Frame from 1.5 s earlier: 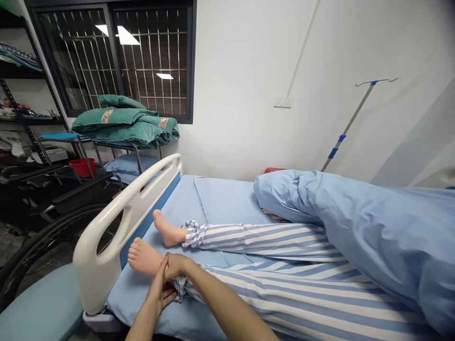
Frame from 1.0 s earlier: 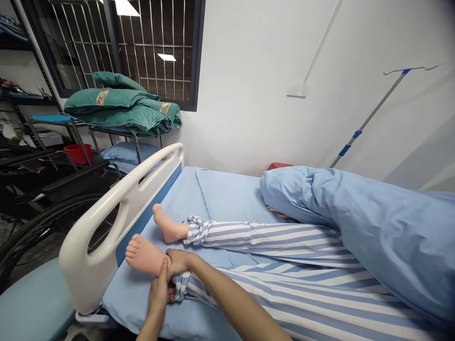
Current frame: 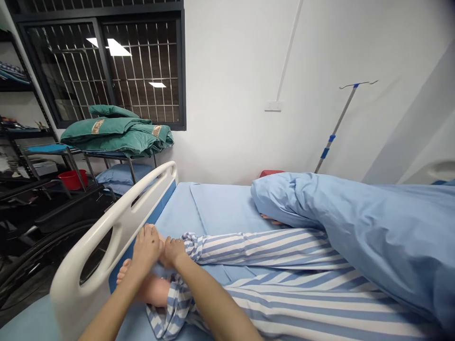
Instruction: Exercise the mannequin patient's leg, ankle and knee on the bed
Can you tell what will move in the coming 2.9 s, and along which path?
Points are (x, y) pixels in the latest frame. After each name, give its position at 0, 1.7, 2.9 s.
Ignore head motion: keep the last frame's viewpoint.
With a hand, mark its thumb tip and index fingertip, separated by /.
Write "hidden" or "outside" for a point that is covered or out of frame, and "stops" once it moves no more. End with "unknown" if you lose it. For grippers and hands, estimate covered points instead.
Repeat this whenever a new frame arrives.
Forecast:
left hand: (157, 238)/(157, 229) (161, 226)/(159, 230) (153, 228)/(149, 231)

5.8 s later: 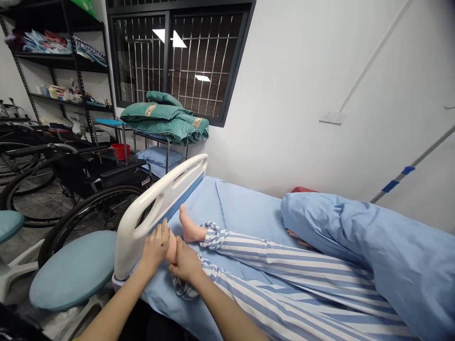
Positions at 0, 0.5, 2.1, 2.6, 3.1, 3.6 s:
mannequin's bare right foot: (189, 227) (189, 227) (189, 227) (189, 227) (189, 227) (186, 215)
left hand: (168, 232)/(167, 222) (169, 230)/(170, 233) (172, 230)/(164, 233) (182, 227)/(177, 228) (170, 221)/(171, 226) (186, 219)/(180, 224)

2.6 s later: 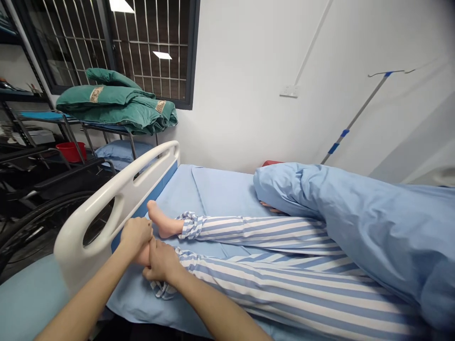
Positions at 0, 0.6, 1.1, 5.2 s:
mannequin's bare left foot: (144, 255) (139, 252) (139, 250) (139, 247)
mannequin's bare right foot: (163, 223) (163, 223) (157, 213) (162, 221)
left hand: (151, 228)/(146, 230) (132, 226)/(136, 230) (155, 218)/(150, 225) (143, 252)/(140, 247)
right hand: (147, 271)/(150, 241) (143, 271)/(148, 246) (156, 234)/(164, 213) (143, 276)/(152, 248)

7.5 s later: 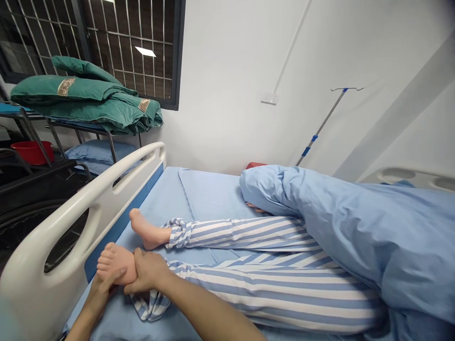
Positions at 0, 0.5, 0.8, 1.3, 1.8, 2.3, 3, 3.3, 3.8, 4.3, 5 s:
blue and white striped pajama trousers: (274, 259) (267, 261) (263, 260) (258, 259) (260, 259) (264, 259) stops
left hand: (125, 273)/(122, 266) (147, 292)/(147, 290) (148, 292)/(147, 283) (122, 288)/(112, 291) (118, 293)/(105, 293) (174, 238)/(174, 236) (178, 219)/(176, 224) (176, 220)/(174, 223) (177, 215)/(177, 223) (182, 210)/(183, 218) (200, 206)/(200, 215)
right hand: (120, 297)/(135, 264) (131, 267)/(133, 250) (168, 236)/(168, 226) (161, 229)/(157, 223) (164, 226)/(158, 220) (181, 231)/(180, 225) (190, 219)/(190, 222) (177, 204)/(180, 216) (180, 209)/(178, 219) (185, 206)/(184, 216) (207, 205)/(208, 215)

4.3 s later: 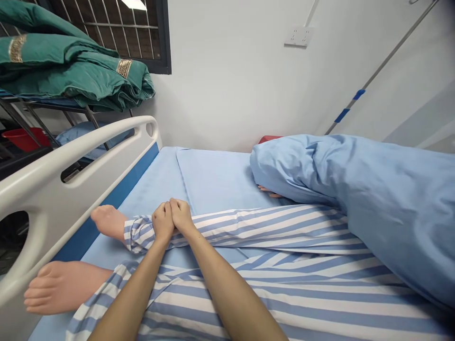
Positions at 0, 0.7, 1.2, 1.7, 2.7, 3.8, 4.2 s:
left hand: (169, 204)/(171, 214) (192, 199)/(193, 211) (218, 197)/(218, 209) (241, 194)/(243, 205) (163, 214)/(163, 219) (204, 198)/(207, 209) (225, 200)/(226, 210)
right hand: (172, 199)/(171, 213) (201, 198)/(202, 212) (225, 196)/(226, 209) (254, 194)/(253, 207) (159, 202)/(161, 216) (219, 192)/(216, 206) (233, 198)/(236, 211)

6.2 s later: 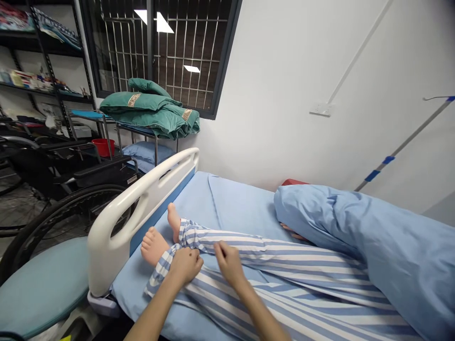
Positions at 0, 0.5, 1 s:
right hand: (216, 244)/(218, 257) (196, 248)/(197, 262) (214, 205)/(215, 215)

